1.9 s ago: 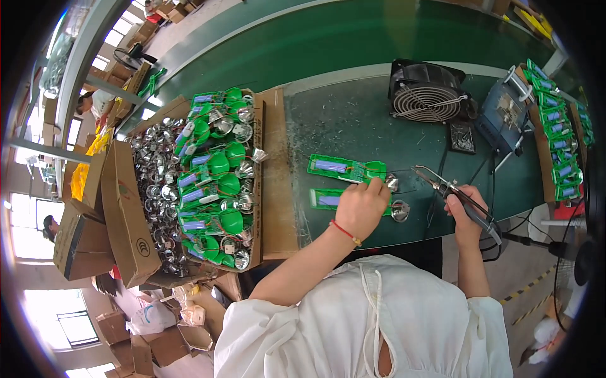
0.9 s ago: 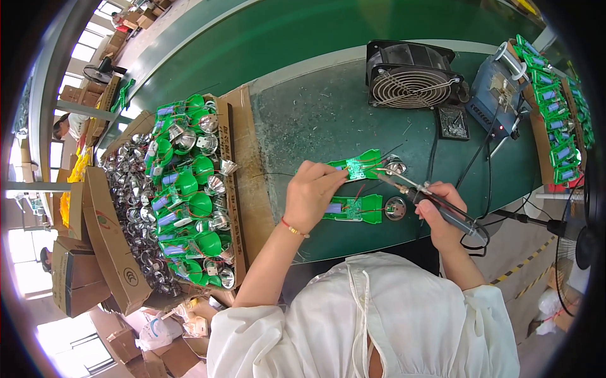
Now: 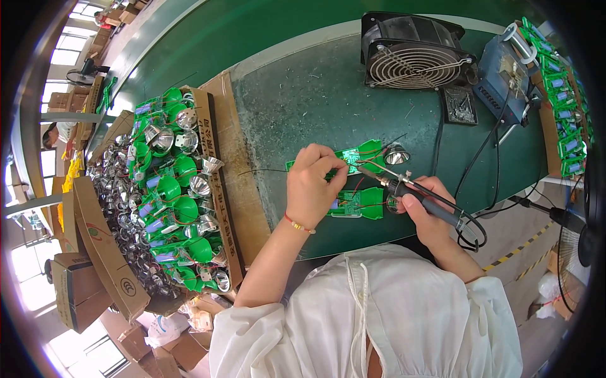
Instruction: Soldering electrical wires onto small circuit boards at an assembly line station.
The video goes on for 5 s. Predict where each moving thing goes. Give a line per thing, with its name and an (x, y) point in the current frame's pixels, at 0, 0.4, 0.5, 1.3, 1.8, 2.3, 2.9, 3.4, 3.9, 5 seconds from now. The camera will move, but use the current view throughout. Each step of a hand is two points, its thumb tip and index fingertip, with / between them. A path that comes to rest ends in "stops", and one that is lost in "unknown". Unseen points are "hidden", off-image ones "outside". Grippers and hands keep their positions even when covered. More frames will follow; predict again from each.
soldering iron: (421, 197) (423, 199) (426, 200) (495, 182) (450, 212) (432, 200) (426, 196) (425, 208) (437, 199) (461, 181)
green flashlight housing with reflector: (343, 159) (344, 159) (344, 160) (360, 160) (347, 166) (344, 159) (342, 158) (344, 160) (346, 159) (276, 30)
left hand: (342, 168)/(340, 164) (343, 167)/(342, 165) (344, 167)/(342, 165) (352, 167)/(352, 164) (288, 174)/(284, 162) (347, 172)/(347, 166) (345, 170)/(345, 168) (344, 172)/(346, 170) (341, 173)/(344, 169) (325, 174)/(325, 139)
right hand: (406, 195)/(410, 188) (406, 197)/(410, 189) (413, 197)/(417, 190) (487, 170)/(497, 162) (438, 213)/(444, 199) (417, 196)/(421, 189) (411, 191)/(414, 184) (404, 203)/(416, 198) (422, 196)/(427, 188) (452, 173)/(453, 169)

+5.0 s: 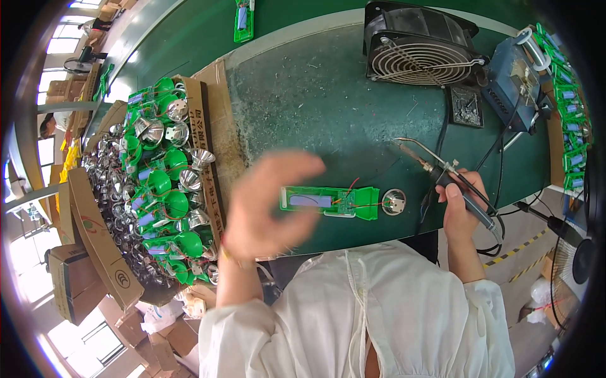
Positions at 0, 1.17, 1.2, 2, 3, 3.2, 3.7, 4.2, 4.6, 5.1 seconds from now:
soldering iron: (457, 191) (432, 223) (432, 222) (419, 206) (440, 216) (437, 211) (429, 208) (425, 204) (441, 207) (487, 178)
green flashlight housing with reflector: (331, 201) (340, 167) (340, 167) (337, 164) (335, 171) (335, 171) (337, 163) (335, 161) (339, 159) (351, 157)
left hand: (305, 186)/(303, 148) (343, 181)/(342, 173) (342, 181)/(341, 174) (335, 174)/(332, 176) (336, 188)/(326, 190) (304, 186)/(293, 174) (340, 178)/(341, 171) (340, 176)/(340, 171) (343, 174)/(344, 170) (340, 174)/(341, 155)
right hand: (447, 182)/(449, 176) (416, 217)/(423, 210) (415, 215)/(422, 209) (402, 198)/(409, 193) (426, 209)/(430, 199) (424, 206)/(428, 197) (413, 203)/(418, 194) (408, 197)/(413, 190) (427, 201)/(433, 190) (479, 170)/(487, 162)

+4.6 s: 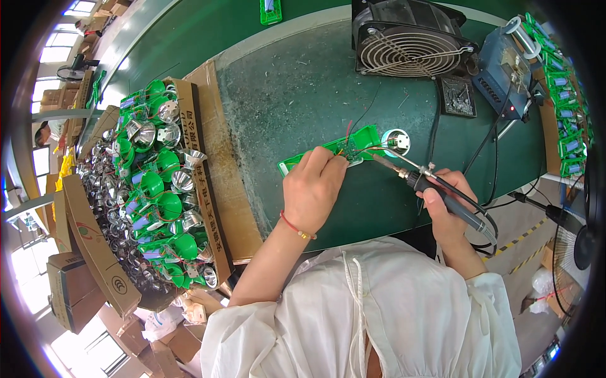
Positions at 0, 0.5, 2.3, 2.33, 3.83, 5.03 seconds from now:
soldering iron: (441, 196) (486, 166) (464, 193) (467, 194) (420, 197) (438, 201)
green flashlight housing with reflector: (335, 149) (346, 147) outside stops
green flashlight housing with reflector: hidden hidden (233, 149) (257, 150) (331, 150) (328, 154)
green flashlight housing with reflector: hidden hidden (249, 185) (272, 185) (339, 189) (339, 189)
left hand: (340, 165)/(341, 160) (337, 163)/(338, 144) (276, 165)/(273, 145) (303, 164)/(299, 148) (329, 162)/(326, 160) (280, 183)/(274, 173)
right hand: (426, 189)/(432, 179) (477, 159)/(485, 151) (456, 195)/(463, 183) (461, 193)/(467, 181) (400, 192)/(406, 186) (423, 196)/(429, 188)

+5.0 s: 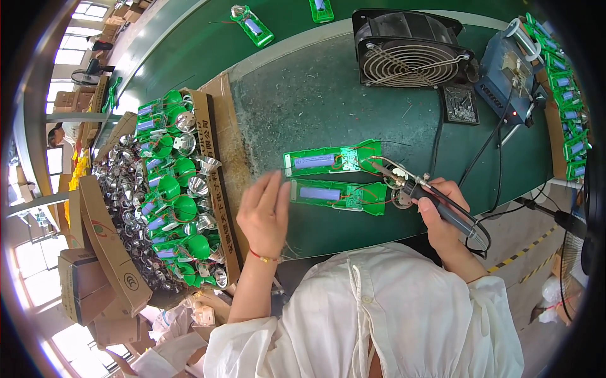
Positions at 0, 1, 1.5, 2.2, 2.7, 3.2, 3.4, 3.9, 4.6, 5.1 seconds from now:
soldering iron: (434, 202) (425, 197) (437, 192) (427, 192) (425, 191) (457, 180) (465, 175) (472, 181) (462, 202) (428, 216)
green flashlight housing with reflector: (333, 160) (338, 155) (339, 153) (341, 150) (337, 148) (314, 110) (283, 84) (227, 27) (240, 44) (240, 44)
green flashlight housing with reflector: (339, 196) (339, 196) (339, 196) (339, 196) (339, 196) (339, 196) (339, 196) (339, 196) (346, 172) (341, 175)
left hand: (290, 185)/(284, 176) (341, 164)/(339, 162) (342, 162)/(340, 160) (342, 164)/(342, 158) (343, 167)/(346, 158) (285, 132)/(286, 118) (271, 117)/(264, 94) (241, 44)/(219, 32) (324, 190)/(332, 170) (340, 184)/(340, 178)
right hand: (419, 198)/(425, 190) (408, 192)/(415, 187) (419, 183)/(423, 177) (408, 186)/(414, 179) (407, 184)/(411, 178) (443, 172)/(447, 166) (454, 168)/(457, 162) (460, 168)/(462, 163) (451, 193)/(454, 186) (412, 210)/(418, 202)

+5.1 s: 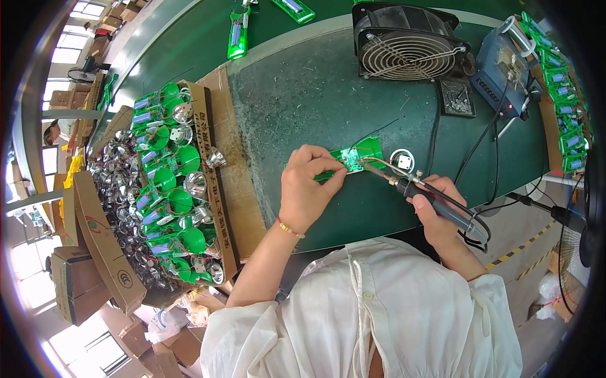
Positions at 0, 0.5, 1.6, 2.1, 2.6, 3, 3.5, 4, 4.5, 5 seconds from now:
soldering iron: (431, 201) (421, 195) (442, 197) (446, 197) (445, 196) (444, 199) (435, 199) (426, 193) (425, 191) (448, 184)
left hand: (340, 171)/(341, 164) (337, 164)/(336, 165) (339, 165)/(339, 165) (340, 167)/(339, 168) (301, 212)/(300, 190) (287, 210)/(297, 198) (336, 166)/(336, 159) (341, 169)/(339, 166) stops
right hand: (414, 195)/(420, 187) (403, 190)/(408, 182) (427, 191)/(431, 184) (432, 192)/(435, 184) (433, 190)/(436, 182) (429, 192)/(433, 186) (416, 194)/(422, 185) (409, 187)/(414, 181) (405, 185)/(411, 179) (434, 175)/(437, 169)

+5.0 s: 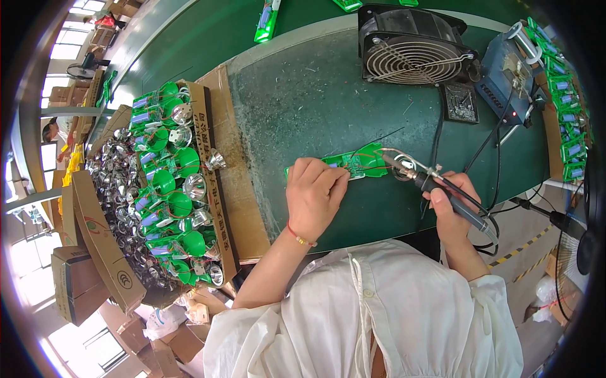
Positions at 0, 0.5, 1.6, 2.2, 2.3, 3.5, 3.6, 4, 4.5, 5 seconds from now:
soldering iron: (448, 196) (493, 168) (450, 214) (461, 224) (462, 224) (473, 193) (470, 195) (452, 197) (422, 171) (415, 163)
green flashlight housing with reflector: (343, 165) (334, 166) (233, 42) stops
green flashlight housing with reflector: (154, 96) (154, 96) (154, 96) (137, 107) (137, 106) (327, 136) (328, 137) (334, 137) stops
green flashlight housing with reflector: (152, 113) (152, 113) (152, 113) (127, 136) (126, 136) (329, 198) stops
left hand: (342, 174)/(342, 172) (314, 183)/(318, 154) (112, 166)/(125, 127) (108, 146)/(107, 135) (111, 146)/(110, 135) (323, 162)/(311, 123) (317, 158)/(305, 131) (337, 143)/(338, 136) (328, 139)/(327, 134) (326, 138)/(324, 134)
right hand: (434, 187)/(438, 180) (484, 153)/(489, 148) (430, 197)/(438, 189) (439, 207)/(447, 201) (440, 207)/(448, 200) (461, 183)/(466, 177) (458, 186)/(463, 179) (431, 187)/(439, 174) (400, 164)/(407, 157) (394, 155)/(399, 151)

